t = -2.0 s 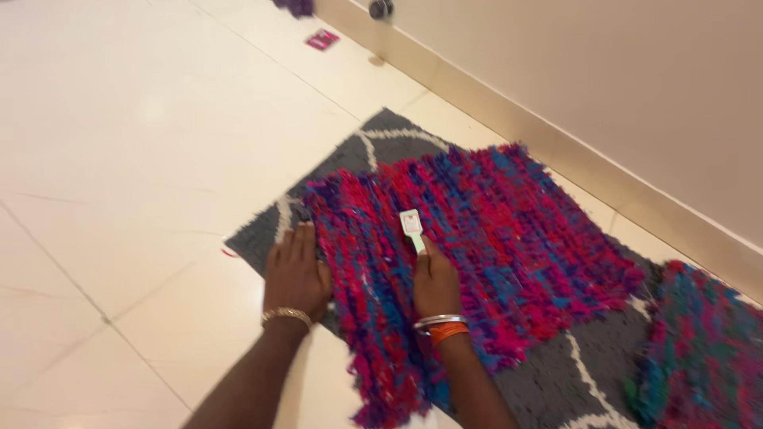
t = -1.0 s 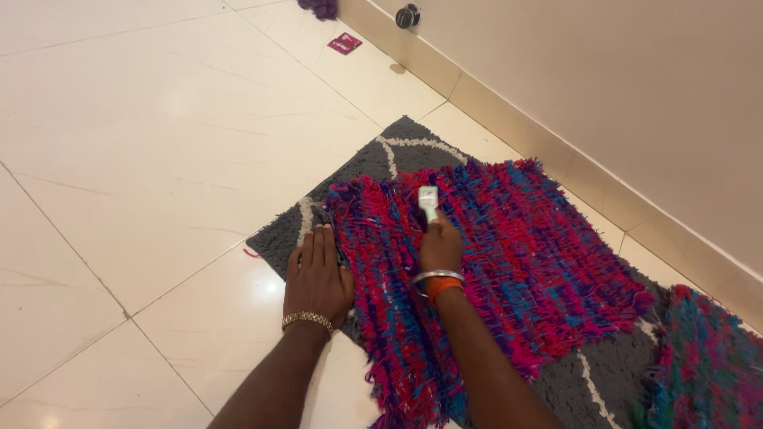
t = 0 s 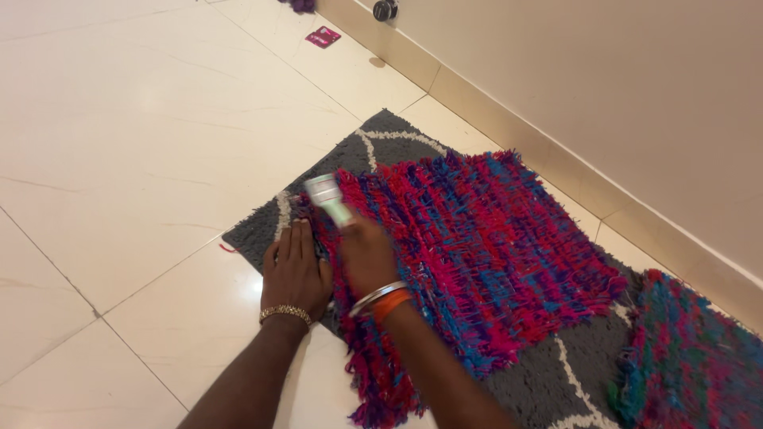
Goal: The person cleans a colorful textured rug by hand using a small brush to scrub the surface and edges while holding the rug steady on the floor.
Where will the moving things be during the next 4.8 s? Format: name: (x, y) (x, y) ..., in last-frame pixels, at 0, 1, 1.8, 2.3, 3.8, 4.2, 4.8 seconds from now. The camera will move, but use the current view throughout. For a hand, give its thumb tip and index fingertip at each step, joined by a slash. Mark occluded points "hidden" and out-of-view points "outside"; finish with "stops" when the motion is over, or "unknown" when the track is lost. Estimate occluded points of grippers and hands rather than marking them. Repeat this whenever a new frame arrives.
small white and green scrub brush: (334, 205) (453, 265) (640, 289) (708, 228) (579, 347) (532, 331) (570, 339)
pink, purple and blue shaggy rug: (451, 265) (451, 265) (460, 262) (555, 246) (465, 274) (423, 253) (439, 269)
left hand: (323, 264)/(308, 223) (321, 261)/(313, 222) (367, 417)/(362, 344) (360, 224)/(359, 201) (327, 224)/(307, 231) (276, 183)/(250, 196) (471, 334)/(463, 291)
right hand: (351, 225)/(341, 217) (484, 298)/(468, 294) (605, 303)/(603, 314) (677, 256)/(682, 269) (582, 378)/(617, 372) (546, 359)/(575, 331) (586, 374)/(579, 353)

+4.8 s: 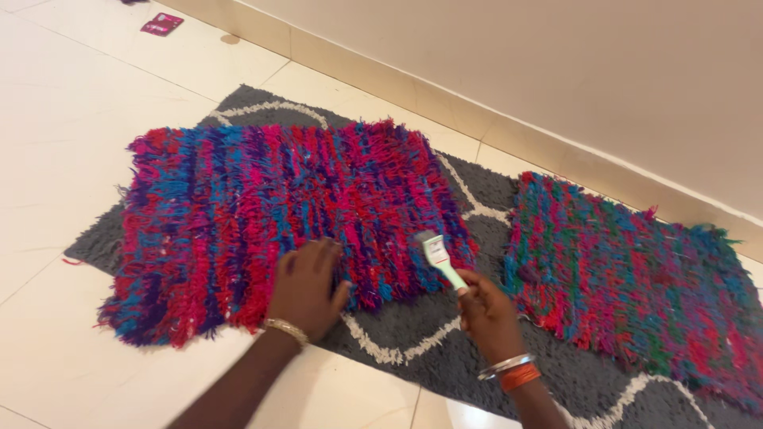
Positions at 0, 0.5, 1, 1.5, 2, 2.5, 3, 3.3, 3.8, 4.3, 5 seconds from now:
small white and green scrub brush: (445, 263) (433, 271) (484, 261) (497, 254) (521, 261) (518, 271) (498, 271) (445, 275) (499, 254) (521, 266) (474, 261)
left hand: (343, 283)/(330, 243) (371, 293)/(362, 251) (376, 280)/(358, 258) (381, 280)/(369, 235) stops
right hand: (460, 291)/(457, 274) (445, 290)/(440, 274) (487, 278)/(486, 266) (498, 267)/(498, 256) (516, 274)/(516, 264) (520, 281)/(519, 274) (505, 283)/(503, 273) (465, 288)/(462, 277) (501, 268)/(500, 257) (524, 275)/(521, 266) (490, 276)/(488, 264)

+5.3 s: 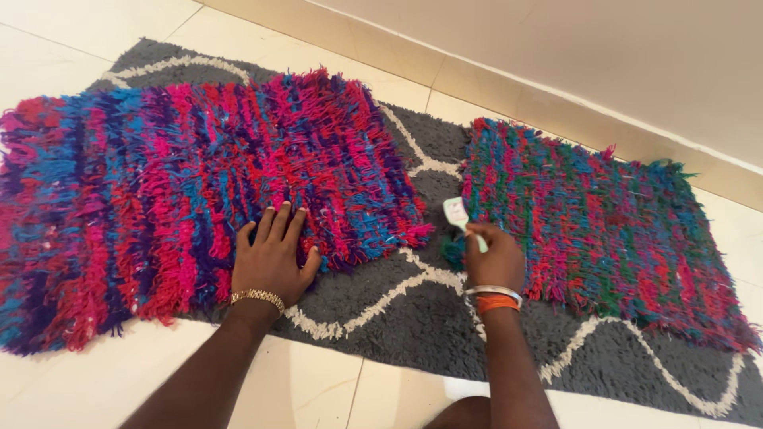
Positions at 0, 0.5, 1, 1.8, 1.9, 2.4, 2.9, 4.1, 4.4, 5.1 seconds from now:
small white and green scrub brush: (463, 223) (423, 244) (368, 252) (447, 224) (454, 215) (446, 203) (418, 207) (413, 204) (396, 214) (420, 206)
left hand: (314, 251)/(298, 208) (313, 252)/(297, 210) (314, 251)/(298, 209) (316, 252)/(300, 209) (317, 252)/(300, 209) (327, 266)/(303, 219) (317, 267)/(320, 256) (325, 257)/(304, 211) stops
right hand: (464, 232)/(464, 225) (432, 256)/(436, 246) (390, 260)/(390, 250) (449, 232)/(452, 226) (451, 229)/(454, 221) (432, 231)/(453, 213) (414, 240)/(441, 219) (425, 223)/(424, 211) (408, 223)/(408, 214) (426, 220)/(423, 208)

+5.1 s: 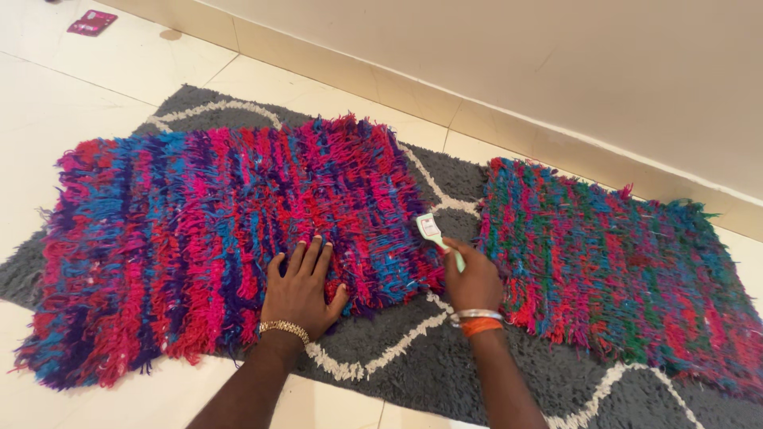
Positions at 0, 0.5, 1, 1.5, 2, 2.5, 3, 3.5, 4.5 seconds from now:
small white and green scrub brush: (438, 238) (466, 241) (481, 264) (487, 272) (464, 284) (391, 281) (464, 242) (452, 221) (442, 208)
left hand: (343, 287)/(325, 243) (341, 289)/(324, 245) (338, 289)/(320, 244) (336, 286)/(319, 242) (335, 287)/(319, 243) (335, 287)/(319, 243) (335, 286)/(318, 241) (336, 286)/(319, 242) (372, 289)/(352, 266)
right hand: (443, 252)/(440, 240) (465, 253)/(465, 243) (481, 275)/(482, 267) (489, 287)/(494, 280) (477, 292)/(478, 286) (411, 289)/(413, 279) (474, 255)/(476, 250) (458, 251)/(463, 238) (455, 220)/(456, 213)

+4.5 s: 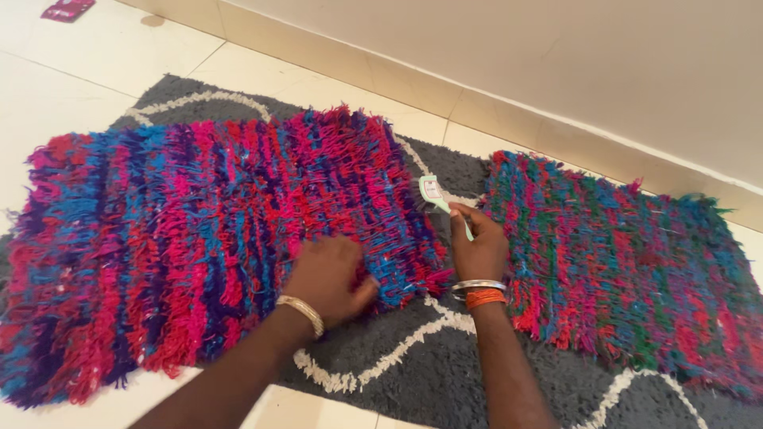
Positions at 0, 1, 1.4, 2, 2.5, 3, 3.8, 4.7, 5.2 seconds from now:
small white and green scrub brush: (440, 201) (455, 218) (441, 237) (442, 236) (374, 253) (381, 241) (374, 232) (466, 215) (407, 219)
pink, purple and blue shaggy rug: (223, 244) (234, 242) (238, 258) (233, 253) stops
left hand: (369, 286)/(348, 263) (387, 296)/(384, 289) (372, 299)/(364, 285) (325, 275)/(320, 227) (327, 275)/(323, 229) (327, 273)/(322, 227) (328, 275)/(322, 228) (337, 247)/(317, 200) (337, 248)/(316, 203)
right hand: (454, 214)/(455, 206) (468, 235)/(469, 222) (457, 253)/(454, 239) (450, 247)/(451, 239) (397, 262)/(396, 250) (403, 254)/(401, 243) (390, 242)/(391, 233) (465, 223)/(465, 214) (423, 229)/(420, 219)

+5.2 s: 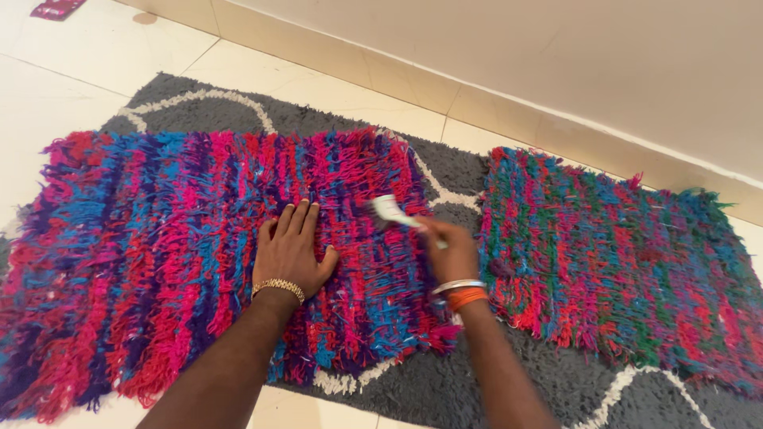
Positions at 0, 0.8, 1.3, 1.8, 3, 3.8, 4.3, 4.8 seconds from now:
small white and green scrub brush: (403, 218) (454, 214) (467, 221) (461, 229) (456, 204) (491, 207) (396, 204) (364, 203)
left hand: (332, 248)/(311, 202) (332, 246)/(310, 202) (331, 245)/(309, 200) (331, 244)/(309, 199) (339, 240)/(323, 196) (337, 230)/(322, 186) (336, 228)/(314, 184) (337, 228)/(315, 184)
right hand: (420, 228)/(417, 218) (460, 227)/(462, 220) (468, 230)/(469, 225) (463, 238)/(469, 231) (463, 214)/(462, 206) (490, 223)/(493, 205) (415, 208)/(415, 206) (389, 216)/(386, 208)

